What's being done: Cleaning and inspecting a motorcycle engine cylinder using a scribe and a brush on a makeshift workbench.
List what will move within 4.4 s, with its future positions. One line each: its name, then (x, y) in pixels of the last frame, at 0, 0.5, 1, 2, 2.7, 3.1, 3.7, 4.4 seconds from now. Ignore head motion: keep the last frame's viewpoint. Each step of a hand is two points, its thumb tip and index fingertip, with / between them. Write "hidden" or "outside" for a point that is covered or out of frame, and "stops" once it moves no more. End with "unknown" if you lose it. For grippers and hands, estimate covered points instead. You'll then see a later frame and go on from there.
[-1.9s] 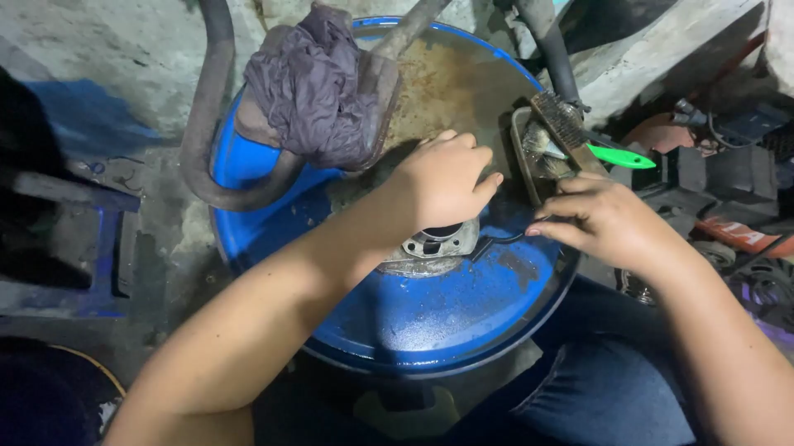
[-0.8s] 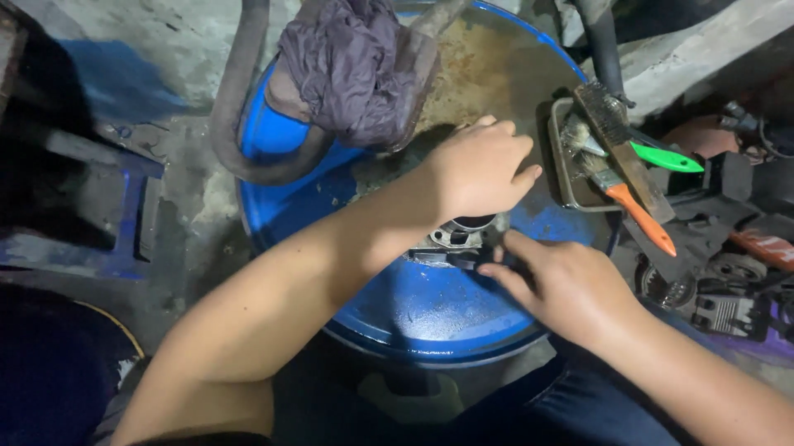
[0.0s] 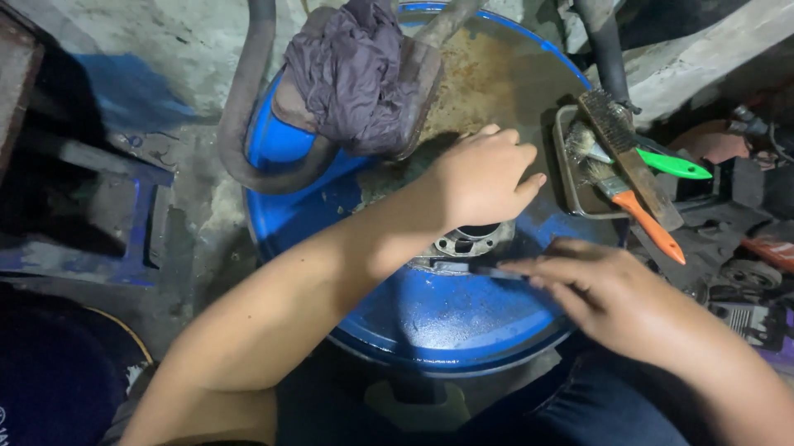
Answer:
small black toothbrush-style brush: (489, 271) (493, 266) (505, 265) (514, 263) (518, 259) (531, 257) (496, 262) (470, 268)
right hand: (535, 288)/(496, 269) (559, 298)/(500, 264) (575, 290)/(519, 260) (580, 284)/(528, 259) (588, 283)/(532, 252) (587, 272)/(545, 247) (540, 285)/(507, 263) (516, 294)/(482, 269)

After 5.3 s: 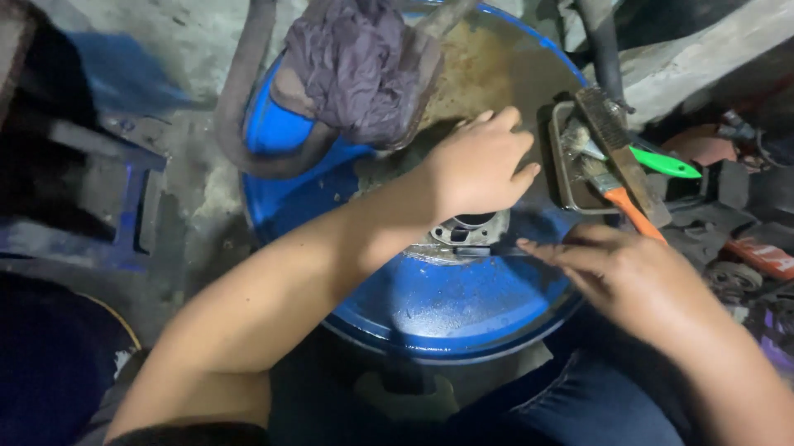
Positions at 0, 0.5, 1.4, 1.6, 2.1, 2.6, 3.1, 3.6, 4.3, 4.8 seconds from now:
small black toothbrush-style brush: (506, 251) (482, 256) (477, 257) (513, 256) (498, 258) (483, 259) (496, 256) (523, 256) (518, 252) (532, 251)
right hand: (560, 272)/(522, 245) (527, 279)/(494, 249) (523, 284)/(489, 255) (570, 283)/(529, 252) (549, 282)/(510, 253) (526, 283)/(495, 254) (545, 281)/(506, 253) (572, 283)/(543, 257) (573, 275)/(535, 245) (587, 271)/(548, 243)

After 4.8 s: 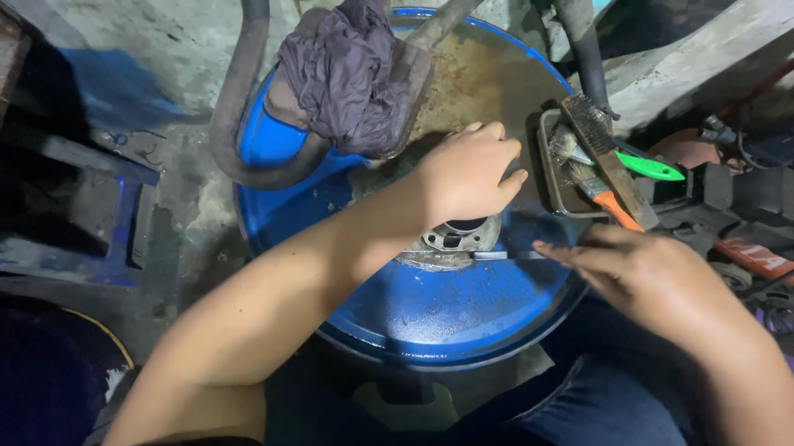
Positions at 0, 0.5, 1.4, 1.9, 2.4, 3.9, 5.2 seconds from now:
small black toothbrush-style brush: (524, 255) (497, 258) (511, 264) (490, 263) (443, 264) (528, 245) (549, 222)
right hand: (578, 274)/(539, 247) (546, 278)/(511, 253) (562, 290)/(524, 260) (536, 288)/(502, 263) (488, 294)/(455, 266) (563, 252)/(558, 242) (576, 231)/(580, 223)

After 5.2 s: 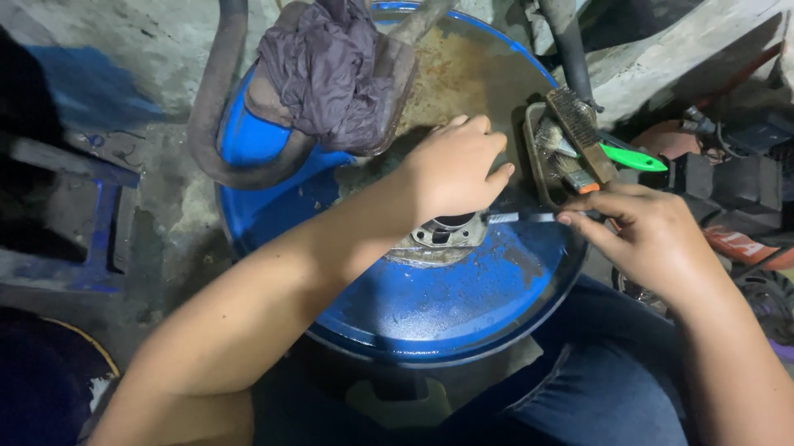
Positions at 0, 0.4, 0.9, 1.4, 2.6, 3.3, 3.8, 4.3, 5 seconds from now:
small black toothbrush-style brush: (536, 217) (524, 243) (534, 225) (528, 207) (523, 200) (487, 176) (443, 159) (423, 152) (404, 169)
left hand: (513, 166)/(490, 160) (512, 165)/(489, 161) (507, 160)/(490, 164) (510, 159)/(499, 159) (513, 148)/(526, 143) (505, 115)/(512, 104) (454, 39)/(447, 97) (427, 16)/(446, 37) outside/(443, 27)
right hand: (563, 225)/(566, 216) (553, 248)/(550, 238) (562, 231)/(566, 219) (551, 215)/(558, 207) (540, 211)/(543, 206) (520, 194)/(504, 180) (464, 158)/(459, 151) (433, 136)/(457, 124) (410, 154)/(424, 119)

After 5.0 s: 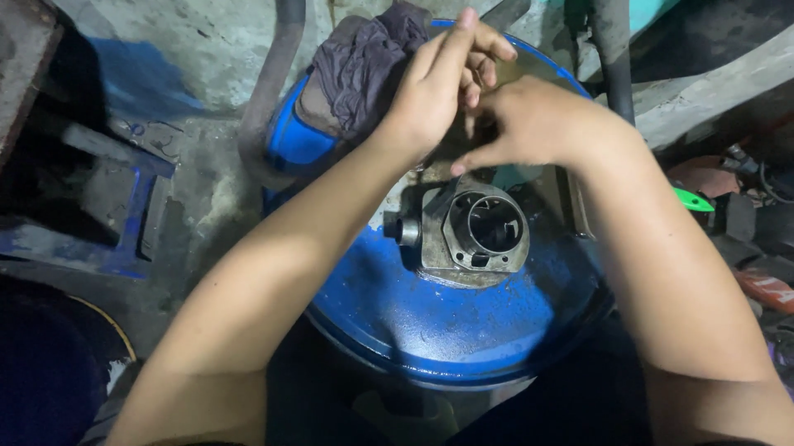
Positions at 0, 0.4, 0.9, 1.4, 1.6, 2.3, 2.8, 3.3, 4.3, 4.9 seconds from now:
small black toothbrush-style brush: (449, 188) (446, 187) (434, 203) (438, 208) (437, 207) (432, 205) (437, 223) (435, 205) (447, 208) (446, 241)
left hand: (468, 17)/(511, 55) (473, 17)/(516, 47) (554, 76)/(575, 89) (567, 96)/(588, 93) (570, 83)/(584, 87) (559, 58)/(572, 84) (534, 41)/(530, 60) (540, 43)/(543, 50) (512, 29)/(513, 34) (511, 41)/(524, 22)
right hand: (458, 174)/(474, 140) (455, 173)/(466, 142) (472, 165)/(471, 122) (470, 179)/(470, 129) (488, 196)/(487, 150) (456, 204)/(456, 137) (447, 213)/(438, 139) (458, 182)/(453, 112) (459, 198)/(465, 131) (459, 231)/(483, 188)

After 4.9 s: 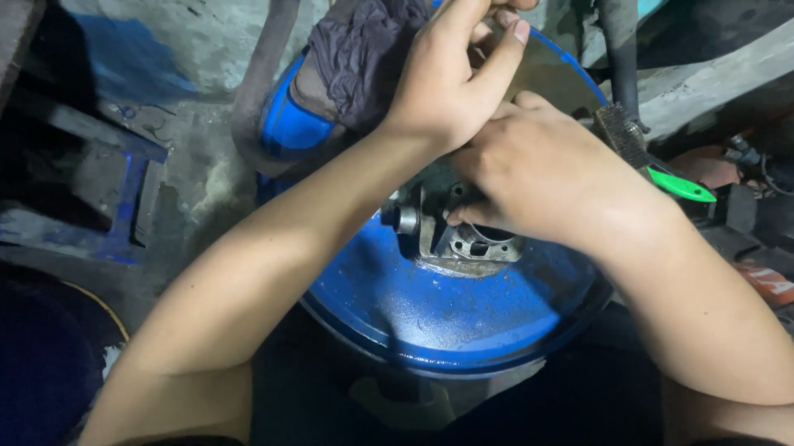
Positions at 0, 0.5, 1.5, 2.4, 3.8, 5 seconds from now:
small black toothbrush-style brush: (445, 233) (519, 194) (630, 135) (499, 223) (499, 227) (501, 234)
orange-handled paintbrush: hidden hidden (653, 233) (667, 188) (680, 169) (683, 165)
left hand: (516, 25)/(530, 4) outside/(550, 33) (601, 178)/(592, 164) (499, 245)/(515, 227) (504, 241)/(518, 221) (505, 246)/(523, 224)
right hand: (459, 223)/(484, 179) (548, 186)/(573, 160) (646, 222)/(653, 187) (683, 195)/(694, 183) (661, 176)/(644, 164) (680, 159)/(668, 175)

